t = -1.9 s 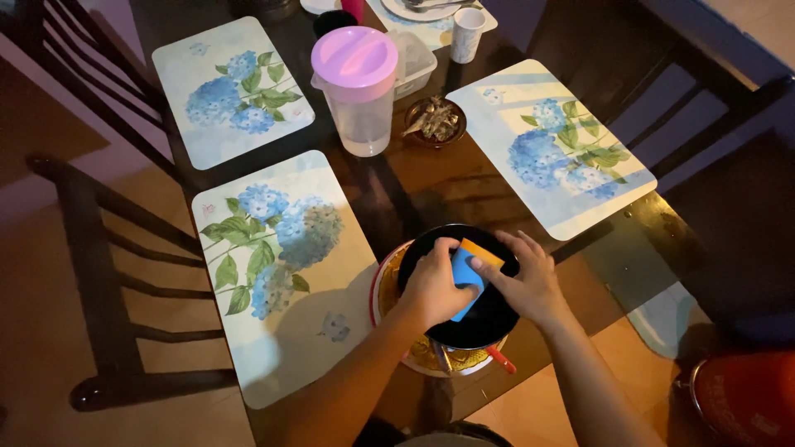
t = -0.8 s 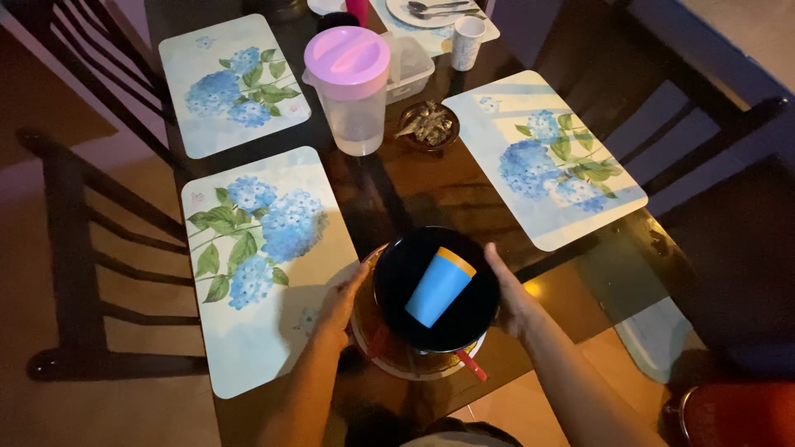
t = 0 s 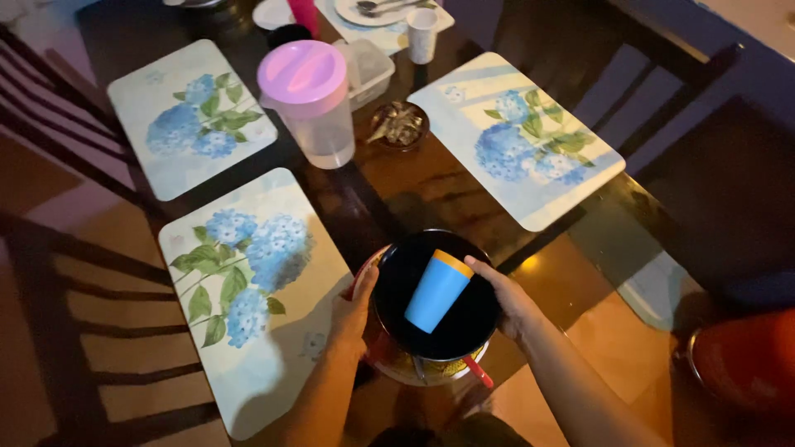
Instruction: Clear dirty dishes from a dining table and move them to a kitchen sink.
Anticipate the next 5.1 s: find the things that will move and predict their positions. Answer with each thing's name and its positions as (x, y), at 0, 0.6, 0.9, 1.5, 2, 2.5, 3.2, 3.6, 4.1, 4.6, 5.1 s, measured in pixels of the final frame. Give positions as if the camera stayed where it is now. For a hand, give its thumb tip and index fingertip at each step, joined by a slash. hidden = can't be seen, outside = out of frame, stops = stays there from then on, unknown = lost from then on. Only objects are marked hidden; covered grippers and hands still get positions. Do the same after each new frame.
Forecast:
blue cup with orange rim: (439, 291) (534, 283) (616, 270) (728, 234) (781, 179) outside outside outside outside outside outside
stack of dirty plates with large black bowl and utensils: (430, 309) (531, 296) (621, 281) (733, 238) (783, 177) outside outside outside outside outside outside
left hand: (371, 268)/(369, 279) (479, 246)/(478, 258) (568, 228)/(564, 238) (693, 182)/(682, 193) (756, 122)/(742, 136) outside outside outside outside outside outside
right hand: (472, 258)/(456, 273) (592, 256)/(559, 268) (696, 243)/(653, 252) outside/(757, 228) outside outside outside outside outside outside outside

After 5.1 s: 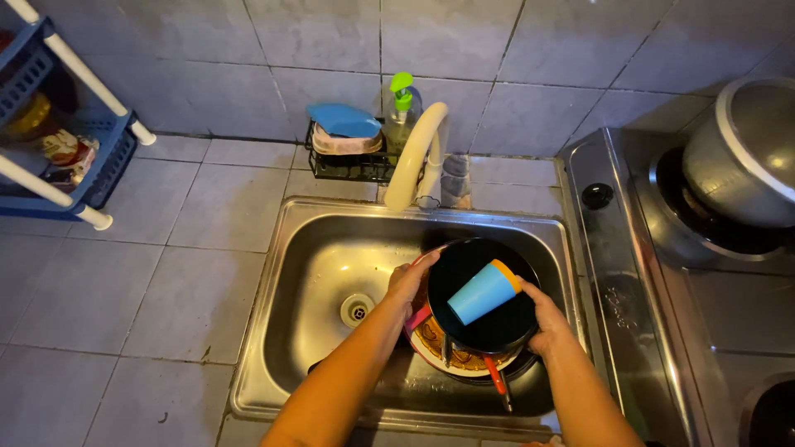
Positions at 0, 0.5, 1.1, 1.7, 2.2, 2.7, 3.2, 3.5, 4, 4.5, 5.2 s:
blue cup with orange rim: (484, 292) (500, 273) (497, 259) (482, 258) (455, 290) (455, 290) (455, 290) (455, 290) (455, 290) hidden hidden
stack of dirty plates with large black bowl and utensils: (477, 308) (492, 291) (492, 284) (486, 289) (453, 317) (453, 317) (453, 317) (453, 317) (453, 317) (453, 317) hidden
left hand: (434, 254)/(432, 266) (454, 241)/(438, 257) (462, 240)/(438, 256) (444, 242)/(436, 262) (379, 290)/(392, 287) (279, 375)/(307, 355) outside/(201, 441) outside outside outside unknown
right hand: (518, 276)/(504, 289) (534, 266)/(520, 281) (523, 262)/(513, 272) (531, 264)/(520, 280) (511, 303)/(530, 300) (409, 369)/(415, 339) (308, 434)/(298, 403) outside/(263, 442) outside outside unknown

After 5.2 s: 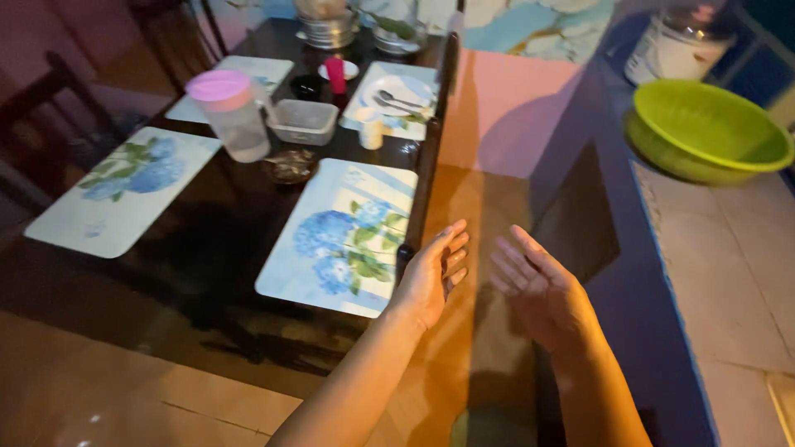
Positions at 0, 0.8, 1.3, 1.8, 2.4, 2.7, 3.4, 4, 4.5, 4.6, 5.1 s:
pink plastic cup: (335, 75) (335, 75) (335, 75) (335, 75) (335, 75) (335, 75) (335, 75) (335, 75) (335, 75) (335, 75) (323, 58)
left hand: (446, 233)/(461, 225) (361, 234)/(379, 221) (388, 182)/(397, 178) (395, 136)/(399, 138) (379, 101)/(384, 105) (378, 82)/(382, 87) (367, 49)/(368, 59) (341, 58)/(341, 63) (336, 51)/(335, 56) (333, 50)/(332, 55) (328, 63)/(321, 64)
right hand: (535, 250)/(515, 231) (468, 241)/(452, 224) (499, 179)/(481, 168) (513, 113)/(492, 116) (474, 69)/(460, 75) (457, 50)/(444, 59) (427, 30)/(416, 40) (392, 34)/(384, 43) (359, 29)/(353, 37) (349, 30)/(343, 40) (332, 41)/(328, 49)

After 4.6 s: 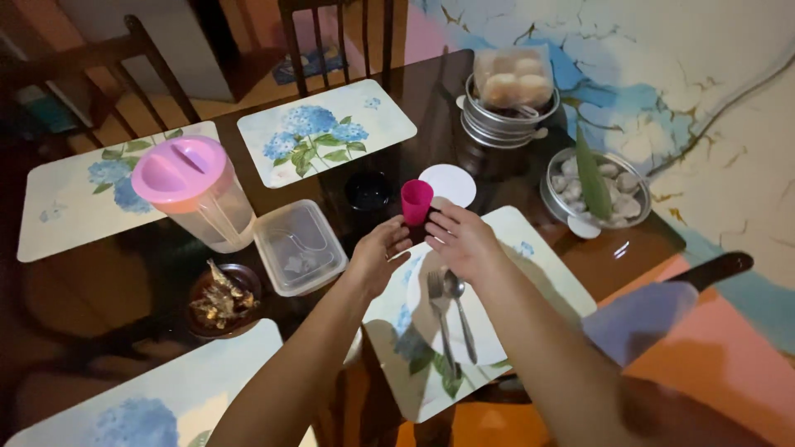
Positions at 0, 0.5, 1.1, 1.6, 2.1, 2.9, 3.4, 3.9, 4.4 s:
pink plastic cup: (416, 201) (414, 188) (431, 195) (425, 171) (389, 170) (441, 154) (465, 152) (456, 156) (461, 160)
small black bowl: (368, 191) (368, 191) (368, 191) (382, 187) (368, 190) (424, 165) (447, 161) (455, 161) (455, 165)
left hand: (392, 223)/(400, 217) (403, 210)/(399, 198) (418, 201)/(415, 175) (374, 175)/(360, 158) (337, 175)/(348, 180) (391, 150)/(408, 153) (417, 146)/(432, 153) (418, 150)/(421, 157) (428, 164)/(418, 164)
right hand: (450, 204)/(441, 203) (435, 181)/(432, 180) (424, 212)/(441, 178) (414, 174)/(432, 151) (374, 176)/(393, 153) (427, 155)/(447, 138) (451, 152)/(473, 136) (473, 136)/(487, 139) (470, 140)/(471, 155)

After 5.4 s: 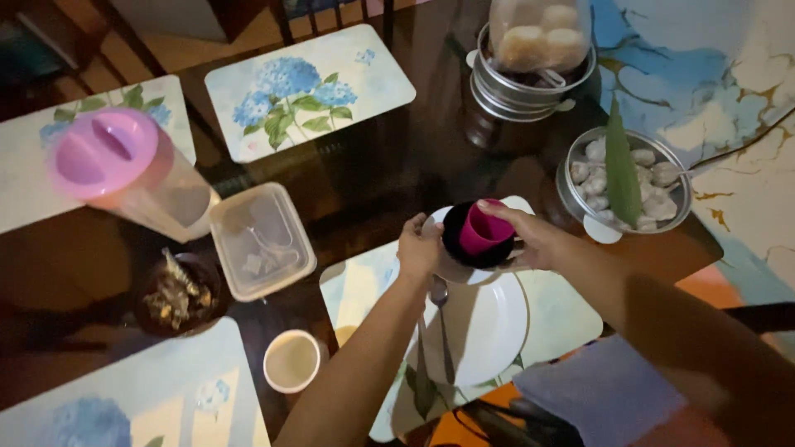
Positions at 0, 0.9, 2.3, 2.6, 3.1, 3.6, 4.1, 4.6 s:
pink plastic cup: (484, 227) (512, 323) (514, 419) (514, 419) (514, 419) (496, 321) (551, 298) (508, 293)
small black bowl: (477, 237) (500, 321) (497, 353) stops
small white saucer: (465, 248) (488, 333) (482, 345) stops
white patterned cup: (294, 361) (294, 361) (300, 345) (299, 340) (343, 306) (442, 280) (462, 282) (489, 302)
left hand: (438, 223)/(422, 216) (454, 298)/(432, 285) (322, 368)/(276, 304) (321, 364)/(270, 325) (363, 332)/(324, 280) (470, 302)/(427, 239) (485, 307)/(445, 245) (496, 327)/(471, 264)
right hand: (487, 203)/(486, 215) (482, 271)/(485, 288) (364, 366)/(329, 306) (319, 377)/(294, 322) (387, 322)/(360, 272) (495, 340)/(486, 277) (540, 296)/(537, 229) (507, 306)/(499, 243)

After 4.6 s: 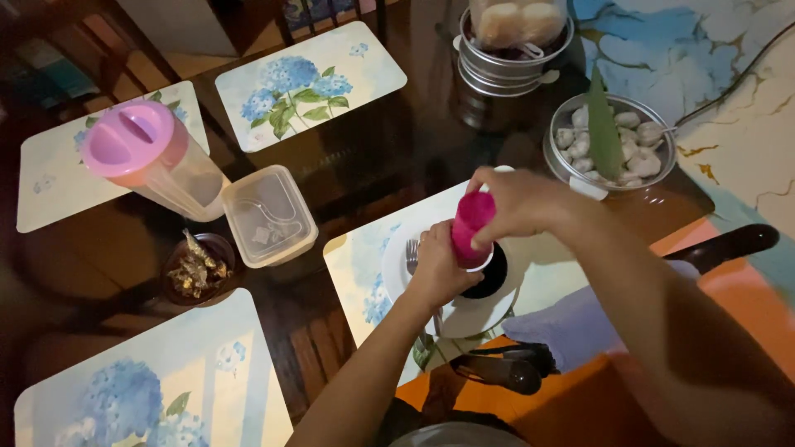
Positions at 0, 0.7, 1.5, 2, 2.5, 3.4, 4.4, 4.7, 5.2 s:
pink plastic cup: (472, 227) (469, 259) (469, 259) (469, 259) (452, 258) (373, 253) (401, 411) outside outside
small black bowl: (479, 272) (479, 272) (479, 272) (479, 272) (445, 277) (321, 304) outside outside outside
small white saucer: (476, 279) (476, 279) (476, 279) (476, 279) (444, 281) (346, 298) outside outside outside
white patterned cup: (472, 256) (466, 266) (466, 266) (466, 266) (450, 265) (371, 266) (395, 417) outside outside
white dinner plate with fork and spoon: (455, 279) (455, 279) (455, 279) (446, 285) (430, 281) (351, 288) (363, 433) outside outside
left hand: (480, 279)/(454, 223) (443, 249)/(412, 224) (402, 262)/(380, 275) (427, 273)/(367, 270) (414, 267)/(349, 262) (331, 260)/(284, 242) (363, 368)/(337, 303) (410, 437)/(394, 347) outside
right hand: (480, 248)/(474, 196) (460, 195)/(465, 182) (470, 217)/(488, 226) (456, 235)/(485, 224) (456, 235)/(475, 221) (395, 240)/(434, 218) (434, 404)/(442, 397) outside outside

